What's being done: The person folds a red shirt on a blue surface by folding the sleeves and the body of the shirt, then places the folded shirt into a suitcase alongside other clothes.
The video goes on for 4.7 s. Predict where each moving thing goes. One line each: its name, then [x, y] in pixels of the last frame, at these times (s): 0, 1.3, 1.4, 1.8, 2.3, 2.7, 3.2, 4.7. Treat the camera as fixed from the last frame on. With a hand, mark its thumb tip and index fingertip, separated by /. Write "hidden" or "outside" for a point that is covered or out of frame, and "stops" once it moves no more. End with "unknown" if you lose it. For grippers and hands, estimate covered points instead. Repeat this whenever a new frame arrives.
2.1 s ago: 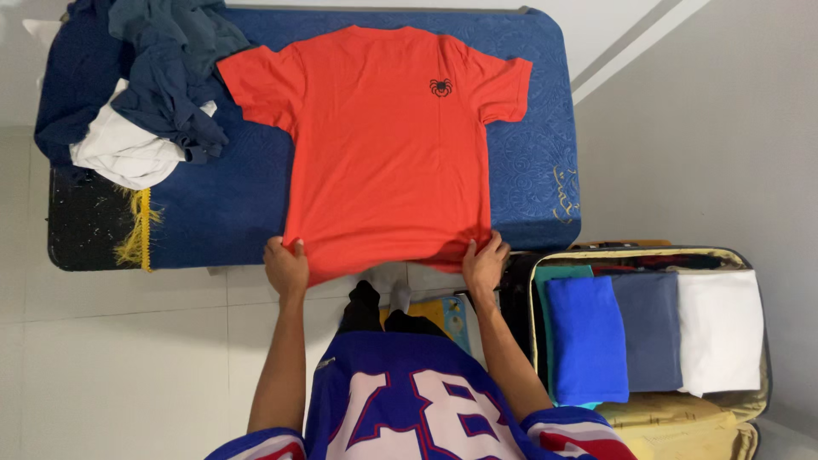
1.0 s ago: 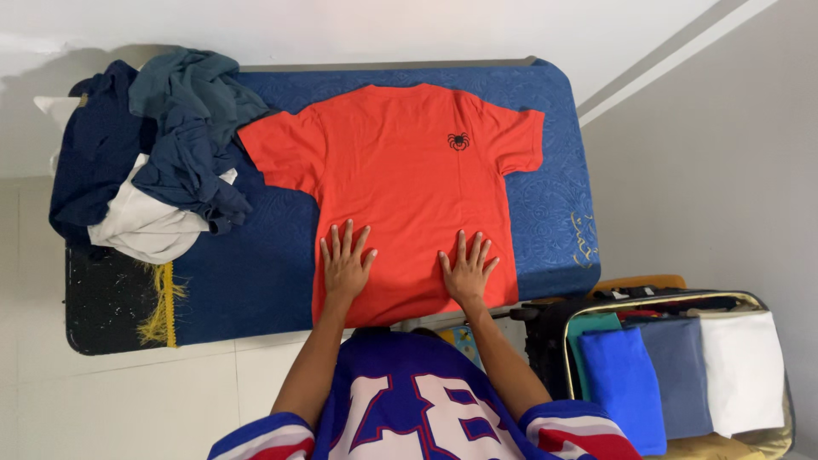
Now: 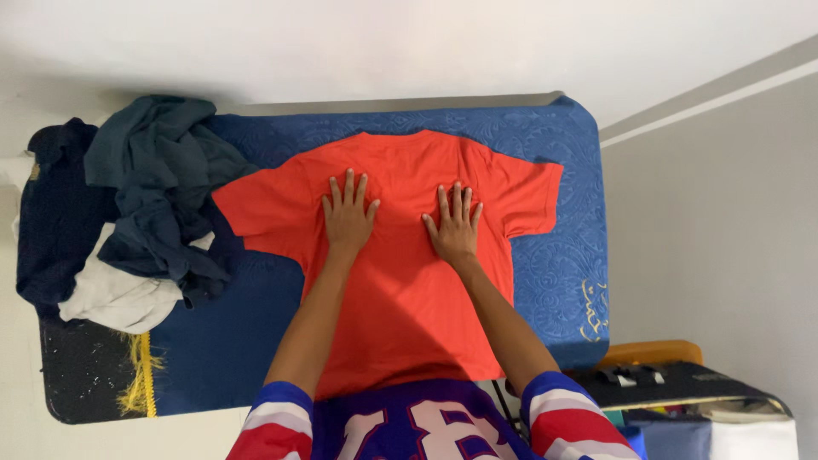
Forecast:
red T-shirt with spider logo: [406, 256] [387, 240] [385, 237] [383, 227] [382, 222] [385, 212] [374, 187] [381, 214]
left hand: [377, 202]/[361, 174] [357, 139]/[357, 131] [359, 138]/[361, 130] [384, 141]/[377, 122] [365, 138]/[366, 119] [377, 139]/[376, 119] [317, 64]/[329, 65] [337, 103]/[334, 94]
right hand: [422, 214]/[442, 182] [416, 135]/[408, 128] [408, 133]/[399, 126] [385, 138]/[383, 121] [378, 145]/[381, 132] [377, 107]/[392, 112] [397, 82]/[392, 78] [395, 110]/[395, 103]

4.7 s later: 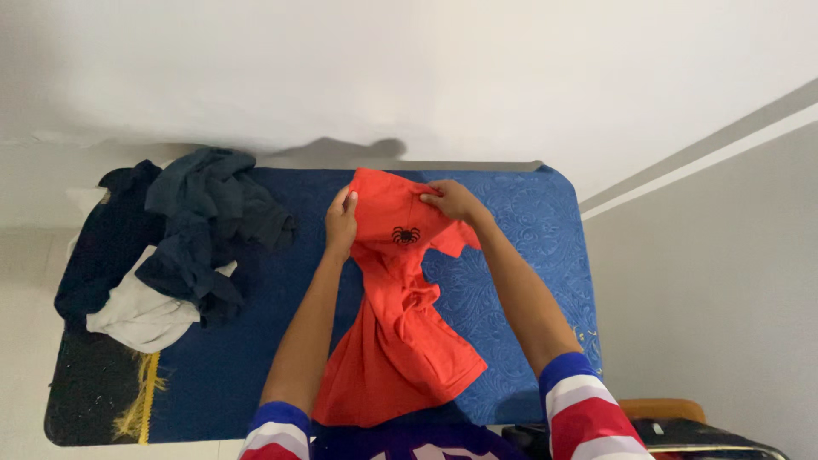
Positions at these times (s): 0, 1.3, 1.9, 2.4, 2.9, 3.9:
red T-shirt with spider logo: [396, 294] [401, 313] [389, 305] [381, 295] [380, 286] [386, 284]
left hand: [354, 192]/[351, 185] [408, 373]/[381, 361] [355, 371]/[391, 365] [372, 398]/[380, 384] [344, 384]/[359, 390] [362, 391]/[357, 396]
right hand: [413, 194]/[412, 189] [423, 365]/[431, 360] [406, 360]/[386, 362] [385, 384]/[382, 383] [389, 358]/[384, 350] [400, 374]/[413, 372]

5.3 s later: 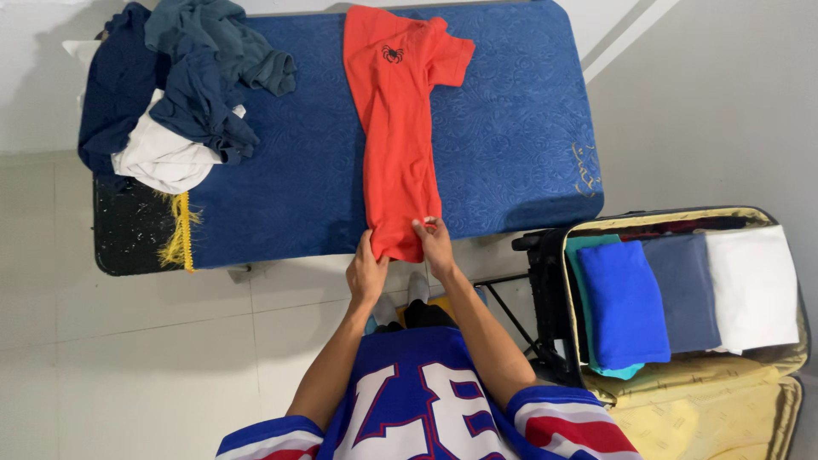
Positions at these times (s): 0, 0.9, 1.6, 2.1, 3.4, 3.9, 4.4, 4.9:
red T-shirt with spider logo: [400, 130] [393, 148] [399, 178] [385, 218] [376, 237] [383, 223] [389, 225] [390, 231]
left hand: [388, 256]/[366, 226] [375, 281]/[373, 271] [385, 246]/[365, 244] [362, 220]/[359, 218] [329, 136]/[328, 145] [310, 110]/[312, 119] [371, 119]/[343, 95] [446, 135]/[437, 110]
right hand: [417, 213]/[418, 215] [428, 252]/[436, 249] [425, 238]/[441, 232] [404, 237]/[406, 235] [421, 137]/[433, 131] [449, 122]/[453, 110] [463, 132]/[472, 138] [450, 147]/[456, 159]

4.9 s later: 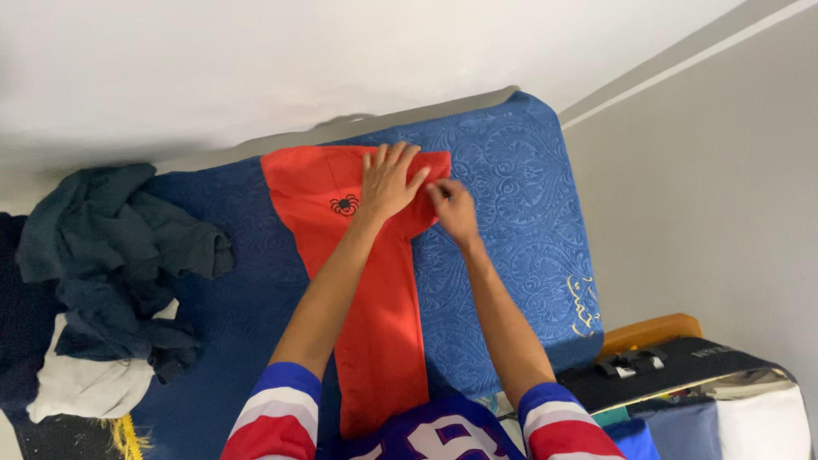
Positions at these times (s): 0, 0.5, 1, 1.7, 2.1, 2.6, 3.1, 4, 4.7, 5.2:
red T-shirt with spider logo: [378, 275] [373, 267] [370, 264] [370, 264] [375, 261] [373, 270] [367, 269] [367, 263] [377, 259] [389, 278]
left hand: [425, 173]/[414, 150] [366, 168]/[353, 141] [401, 162]/[397, 148] [426, 153]/[418, 143] [417, 163]/[411, 143] [392, 165]/[362, 167] [410, 145]/[403, 130] [302, 164]/[267, 163] [314, 152]/[303, 156] [356, 270]/[345, 274]
right hand: [431, 185]/[439, 195] [429, 200]/[445, 190] [429, 211]/[434, 212] [429, 201]/[434, 178] [436, 211]/[449, 189] [369, 251]/[384, 207] [431, 208]/[430, 211] [395, 190]/[406, 160] [383, 179]/[388, 144] [425, 263]/[458, 242]

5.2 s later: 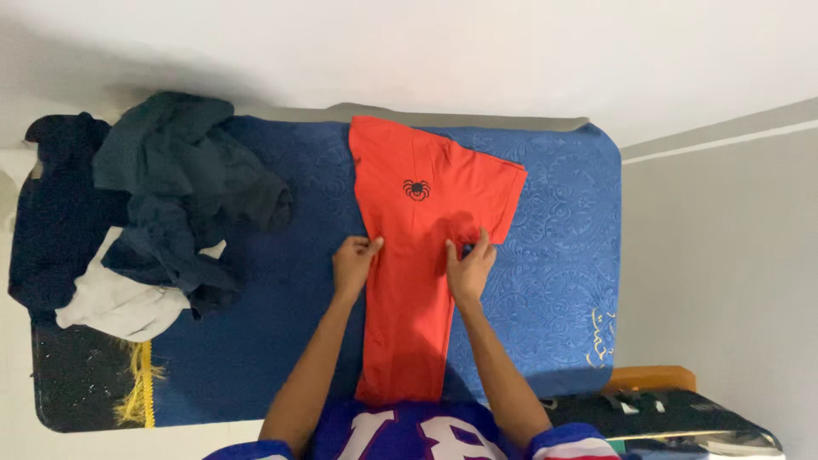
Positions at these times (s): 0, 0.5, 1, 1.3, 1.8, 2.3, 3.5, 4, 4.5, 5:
red T-shirt with spider logo: [410, 253] [409, 265] [412, 246] [409, 249] [417, 219] [417, 215] [426, 209] [431, 206] [425, 210] [408, 239]
left hand: [380, 240]/[367, 244] [381, 288]/[373, 289] [374, 316]/[365, 313] [375, 316]/[371, 317] [387, 318]/[388, 315] [391, 331]/[391, 327] [390, 325]/[384, 328] [390, 330]/[383, 335] [389, 318]/[376, 322] [389, 264]/[375, 260]
right hand: [448, 243]/[484, 228] [452, 288]/[442, 294] [433, 308]/[424, 303] [443, 312]/[431, 308] [430, 316]/[429, 307] [436, 328]/[438, 328] [418, 285]/[417, 269] [391, 283]/[385, 254] [417, 293]/[424, 264] [434, 284]/[449, 258]

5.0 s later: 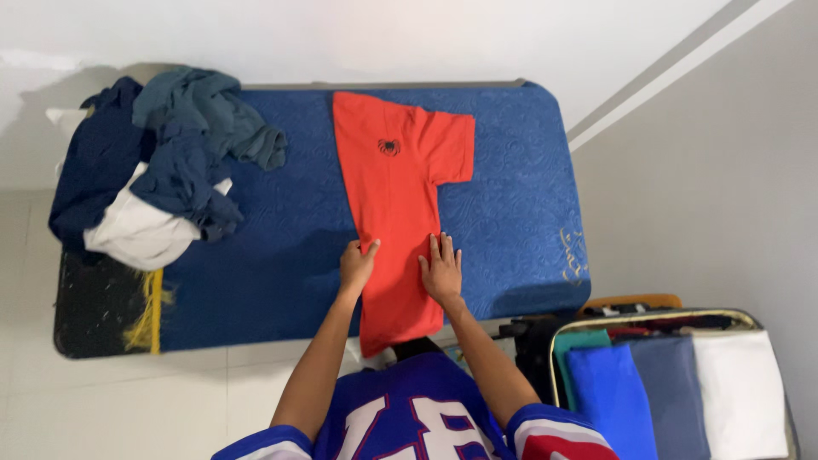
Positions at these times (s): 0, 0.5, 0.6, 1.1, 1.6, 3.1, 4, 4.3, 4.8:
red T-shirt with spider logo: [395, 217] [388, 235] [386, 238] [378, 240] [382, 233] [395, 237] [390, 241] stops
left hand: [377, 241]/[365, 240] [356, 207]/[351, 208] [350, 199]/[346, 200] [337, 155]/[328, 158] [336, 127]/[324, 136] [417, 189]/[417, 156] [380, 166]/[380, 158] [358, 171]/[337, 159] [349, 151]/[341, 158]
right hand: [419, 258]/[433, 234] [422, 208]/[434, 189] [430, 181]/[454, 173] [444, 153]/[473, 160] [462, 144]/[474, 152] [464, 180]/[481, 177] [392, 225]/[398, 198] [405, 201]/[416, 179] [415, 168]/[424, 164]

